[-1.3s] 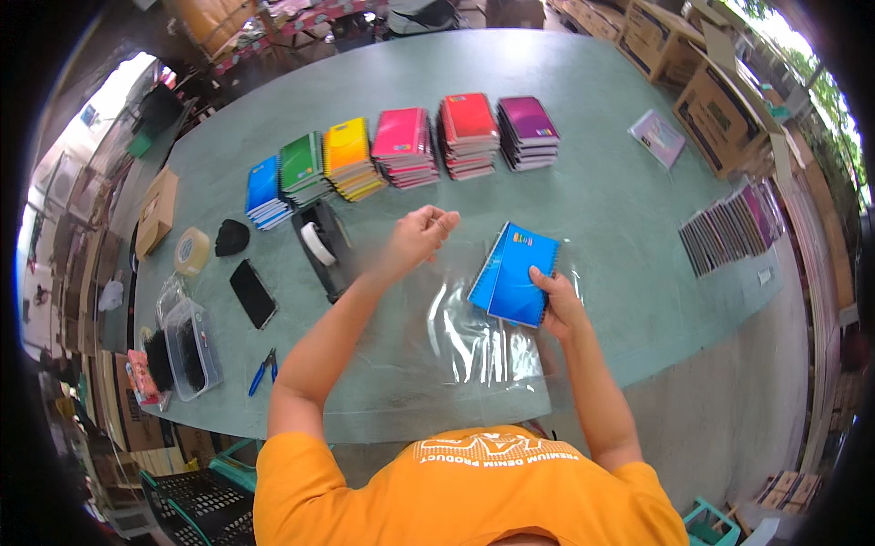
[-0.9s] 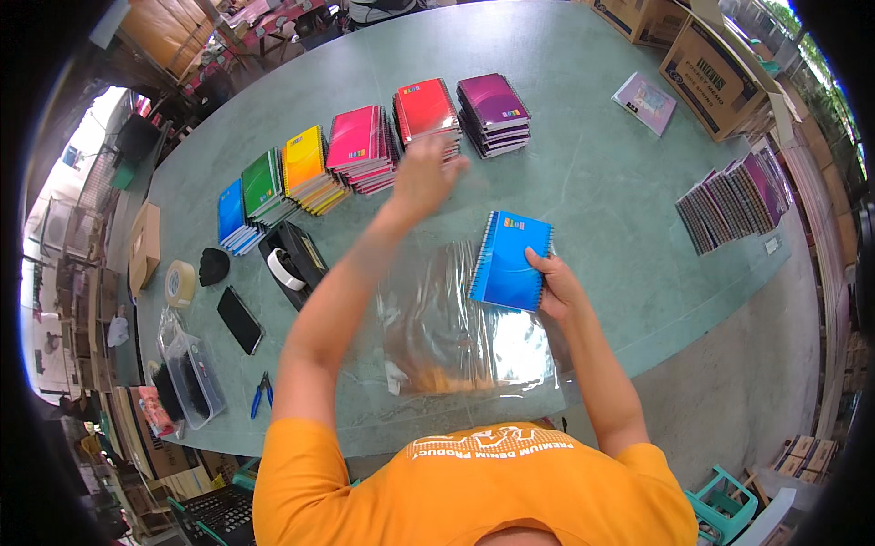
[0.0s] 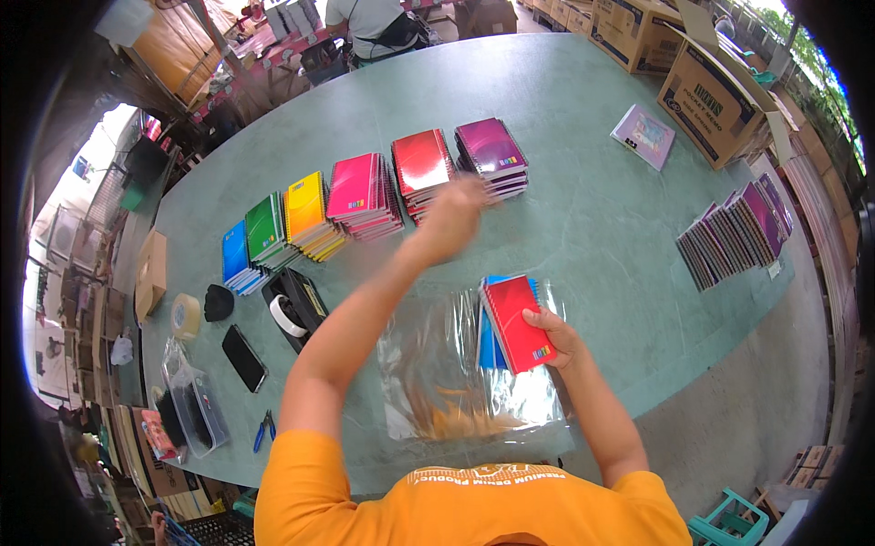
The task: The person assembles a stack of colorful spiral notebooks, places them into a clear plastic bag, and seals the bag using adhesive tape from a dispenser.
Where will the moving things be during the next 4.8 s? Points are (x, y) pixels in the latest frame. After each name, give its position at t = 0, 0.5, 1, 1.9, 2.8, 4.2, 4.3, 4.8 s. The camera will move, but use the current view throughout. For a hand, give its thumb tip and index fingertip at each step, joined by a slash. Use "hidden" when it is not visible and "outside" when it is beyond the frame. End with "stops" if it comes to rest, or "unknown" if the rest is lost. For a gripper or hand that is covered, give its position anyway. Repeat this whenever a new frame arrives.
stack of spiral notebooks with blue cover: (500, 325) (508, 320) (502, 304) (534, 322) (499, 294) (556, 318) (562, 321) (561, 349)
red spiral notebook: (520, 324) (510, 301) hidden hidden hidden hidden hidden hidden
red spiral notebook: (422, 160) (546, 305) (523, 311) hidden hidden hidden hidden hidden
red spiral notebook: hidden (431, 161) (428, 158) (558, 317) (510, 332) hidden hidden hidden
purple spiral notebook: (489, 146) (489, 146) (489, 146) (489, 146) (521, 278) hidden hidden hidden
red spiral notebook: hidden hidden hidden (422, 163) (454, 196) hidden hidden hidden
pink spiral notebook: (355, 186) (355, 186) (355, 186) (355, 186) (355, 186) (573, 308) (575, 313) hidden
purple spiral notebook: hidden hidden hidden hidden (495, 149) (495, 149) (490, 149) (558, 356)
left hand: (475, 216)/(486, 202) (507, 251)/(526, 247) (428, 174)/(426, 160) (512, 210)/(527, 192) (469, 236)/(464, 228) (514, 237)/(528, 221) (499, 194)/(499, 165) (517, 411)/(551, 395)
right hand: (529, 311)/(510, 305) (569, 277)/(530, 279) (532, 292)/(515, 286) (564, 305)/(543, 298) (531, 263)/(512, 262) (576, 294)/(550, 294) (579, 299)/(555, 298) (570, 329)/(544, 323)

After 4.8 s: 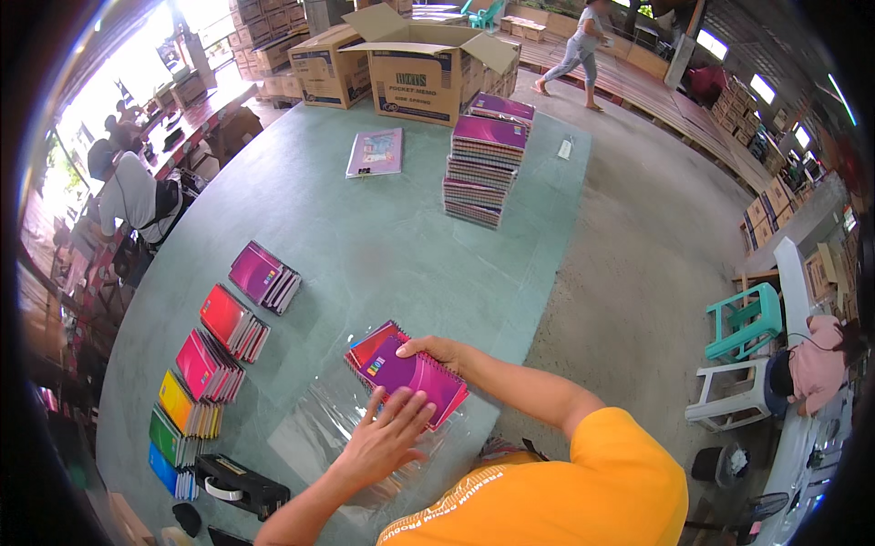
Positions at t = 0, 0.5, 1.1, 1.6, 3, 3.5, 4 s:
stack of spiral notebooks with blue cover: (402, 374) (333, 457) (335, 457) (343, 447) (349, 434) (349, 437) (360, 447)
left hand: (409, 443)/(419, 413) (373, 461)/(314, 444) (374, 458)/(320, 444) (385, 454)/(332, 438) (317, 431)/(340, 439) (321, 432)/(339, 434) (447, 442)/(439, 423)
right hand: (396, 354)/(380, 364) (369, 463)/(343, 403) (365, 480)/(340, 421) (371, 458)/(359, 413) (390, 407)/(385, 402) (387, 411)/(386, 413) outside

